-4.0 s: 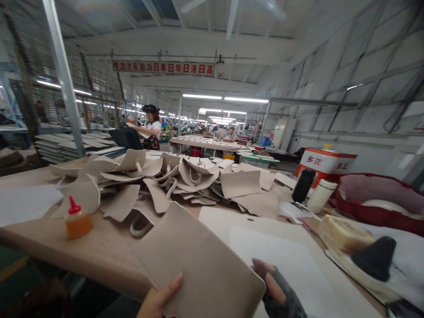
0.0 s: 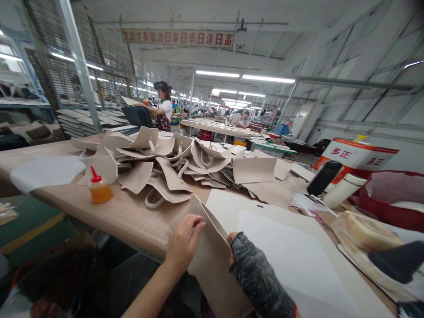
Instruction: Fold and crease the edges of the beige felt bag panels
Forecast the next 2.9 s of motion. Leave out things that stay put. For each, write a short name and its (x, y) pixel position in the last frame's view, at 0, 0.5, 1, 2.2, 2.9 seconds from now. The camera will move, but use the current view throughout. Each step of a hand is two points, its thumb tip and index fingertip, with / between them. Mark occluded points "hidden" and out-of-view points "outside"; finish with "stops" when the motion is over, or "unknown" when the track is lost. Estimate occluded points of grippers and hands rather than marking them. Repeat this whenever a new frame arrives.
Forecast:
beige felt bag panel: (213, 261) (211, 281) (223, 266) (224, 277) (233, 291)
left hand: (203, 224)/(204, 221) (194, 222)/(202, 216) (196, 236)/(200, 240) (227, 248)/(229, 255) (240, 256)/(242, 266)

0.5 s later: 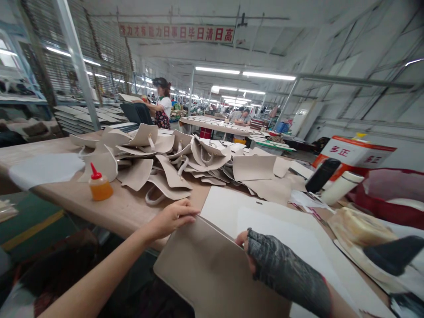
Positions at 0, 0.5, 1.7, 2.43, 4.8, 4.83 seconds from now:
beige felt bag panel: (212, 274) (223, 260) (225, 270) (233, 283) hidden hidden
left hand: (195, 218)/(202, 212) (197, 231)/(201, 235) (227, 242)/(229, 250) (240, 250)/(242, 259) unknown

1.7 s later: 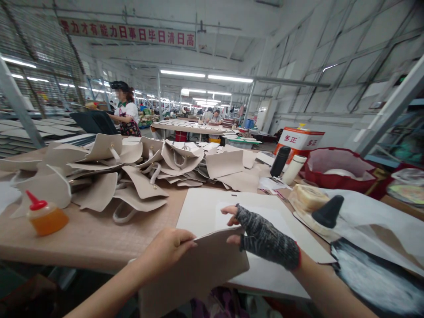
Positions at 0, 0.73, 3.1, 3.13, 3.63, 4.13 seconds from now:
beige felt bag panel: (195, 272) (205, 282) hidden hidden hidden hidden
beige felt bag panel with handle: (225, 163) (225, 163) (226, 159) (226, 159) (228, 161) (214, 176)
left hand: (197, 244)/(200, 250) (209, 247)/(212, 256) unknown
right hand: (230, 236)/(223, 215) (218, 244)/(218, 242) (229, 164)/(227, 165) (229, 165)/(228, 166) (222, 165)/(219, 166) (225, 176)/(223, 174)

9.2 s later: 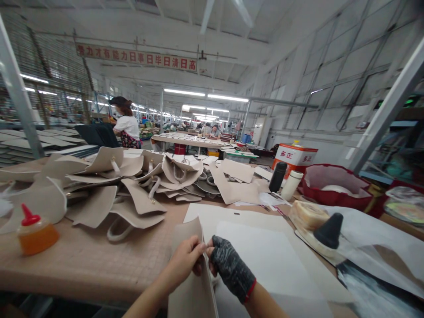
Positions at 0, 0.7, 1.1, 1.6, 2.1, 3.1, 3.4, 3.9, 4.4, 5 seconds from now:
beige felt bag panel with handle: (192, 276) (191, 271) (196, 271) (192, 265) (197, 270) (198, 279) (199, 284) (200, 293) (201, 289) (210, 290)
left hand: (207, 243)/(202, 253) (198, 232)/(192, 243) (188, 225)/(181, 235) (193, 220)/(188, 231) (174, 238)/(181, 228) (194, 248)/(195, 255) (193, 247)/(192, 257) (211, 252)/(211, 261) (201, 252)/(202, 258) (192, 257)/(195, 264)
right hand: (206, 246)/(207, 253) (200, 257)/(198, 255) (219, 270)/(218, 271) (207, 257)/(206, 241) (224, 240)/(216, 236) (228, 244)/(223, 222) (227, 242)/(225, 241) (221, 249)/(220, 247) (221, 248)/(222, 249) (247, 258)/(245, 264)

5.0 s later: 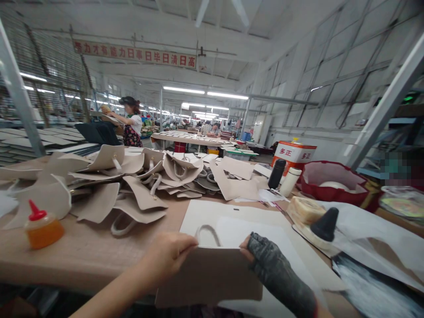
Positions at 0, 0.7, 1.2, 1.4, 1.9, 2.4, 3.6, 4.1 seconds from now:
beige felt bag panel with handle: (211, 276) (209, 275) (203, 278) (206, 283) (212, 285) (211, 285) hidden hidden
left hand: (194, 246)/(196, 253) (198, 237)/(195, 247) (200, 241)/(194, 258) (204, 245)/(194, 261) (209, 248)/(197, 263) (208, 248)/(198, 263) (197, 226)/(197, 227) (193, 226)/(195, 232)
right hand: (245, 248)/(243, 254) (239, 253)/(243, 266) (228, 250)/(229, 259) (226, 246)/(230, 260) (225, 238)/(234, 257) (224, 237)/(231, 253) (274, 236)/(275, 233) (222, 195)/(224, 192)

